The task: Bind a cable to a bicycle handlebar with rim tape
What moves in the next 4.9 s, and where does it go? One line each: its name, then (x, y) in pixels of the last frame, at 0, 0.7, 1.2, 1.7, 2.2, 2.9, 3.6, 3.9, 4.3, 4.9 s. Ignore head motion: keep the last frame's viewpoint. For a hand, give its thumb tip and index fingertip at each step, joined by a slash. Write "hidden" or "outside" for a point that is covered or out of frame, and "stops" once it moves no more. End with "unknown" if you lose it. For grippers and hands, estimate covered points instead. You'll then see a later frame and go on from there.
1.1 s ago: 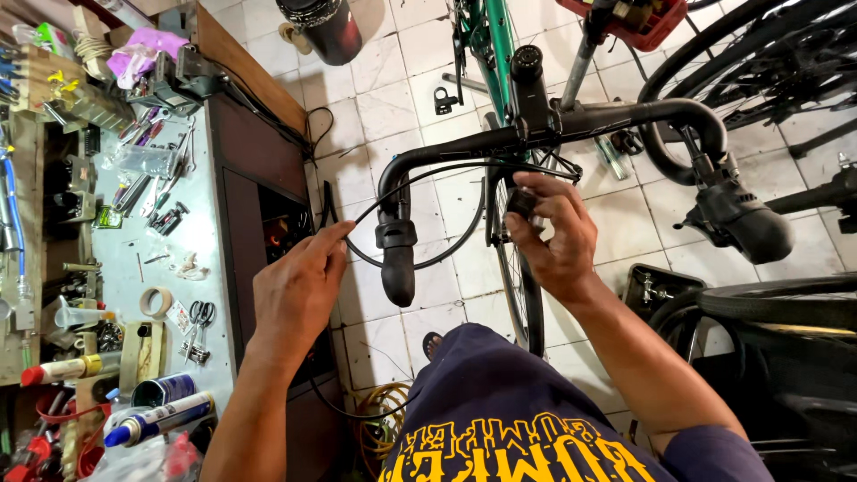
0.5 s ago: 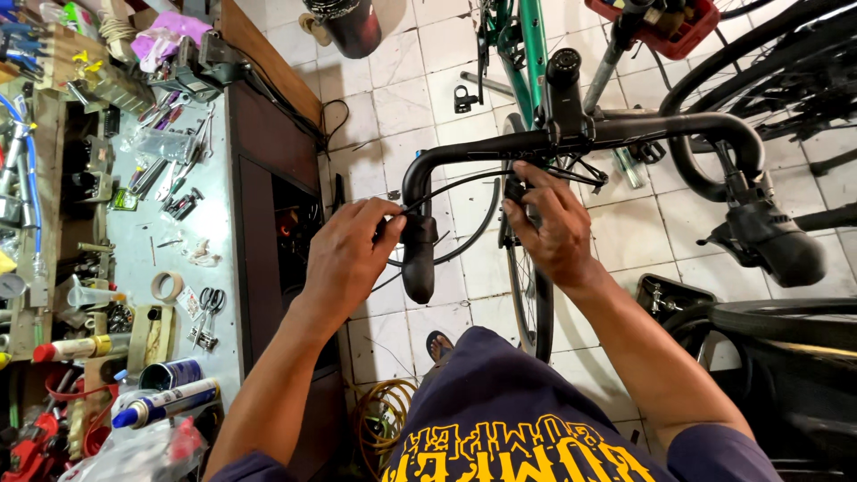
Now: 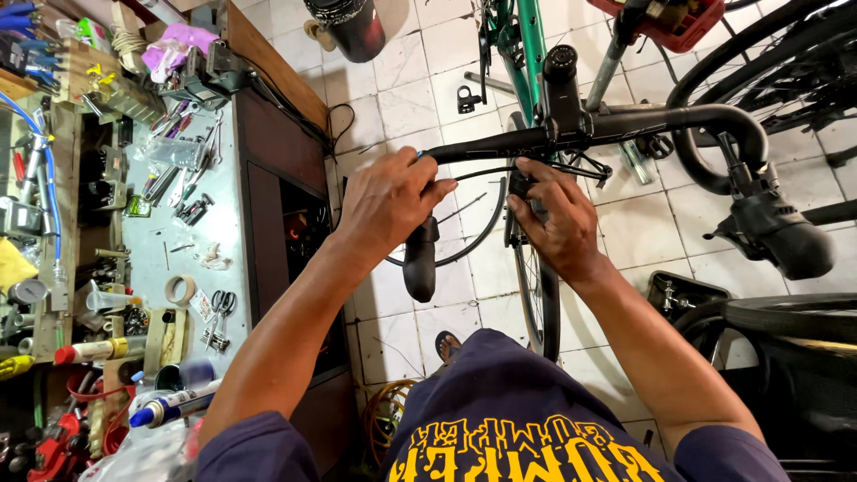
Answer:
black tape roll: (520, 186) (531, 195) (538, 215) (531, 203) (581, 229) (544, 196) stops
thin black cable: (462, 177) (509, 165) (510, 166) (512, 162) (513, 166) (515, 163) (422, 154) (442, 151) (440, 149) (427, 150)
left hand: (449, 184)/(424, 183) (497, 164)/(493, 135) (497, 166)/(495, 136) (501, 163)/(499, 135) (501, 166)/(497, 138) (503, 166)/(501, 138) (519, 168)/(529, 153) (538, 173)/(540, 163) (544, 168)/(539, 156) (537, 167)/(540, 128)
right hand: (508, 195)/(528, 204) (519, 205)/(537, 213) (539, 202)/(541, 213) (543, 184)/(538, 193) (579, 218)/(575, 231) (563, 179)/(554, 191) (567, 167)/(558, 176) (566, 170)/(557, 176) (566, 164)/(556, 173) (572, 161)/(556, 174)

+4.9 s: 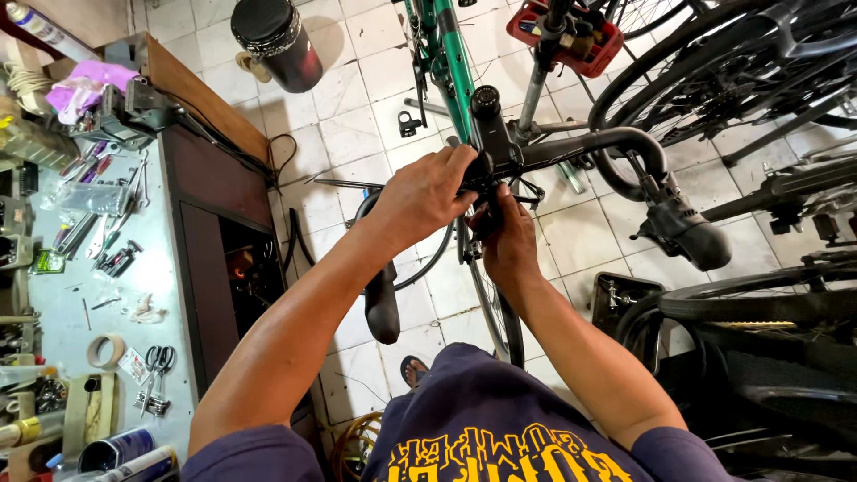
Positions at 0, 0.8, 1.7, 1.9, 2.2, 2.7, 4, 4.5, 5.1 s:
left hand: (472, 196)/(470, 160) (474, 192)/(479, 185) (477, 200)/(477, 199) (477, 200)/(477, 196) (474, 199)/(475, 196) (476, 197)/(474, 195) (476, 198)/(473, 193) (489, 202)/(478, 189) (486, 203)/(472, 197)
right hand: (504, 187)/(492, 200) (503, 192)/(489, 208) (506, 220)/(496, 209) (493, 209)/(488, 202) (489, 211)/(492, 209) (485, 205)/(489, 200) (497, 216)/(487, 211) (505, 198)/(495, 200) (508, 199)/(500, 201)

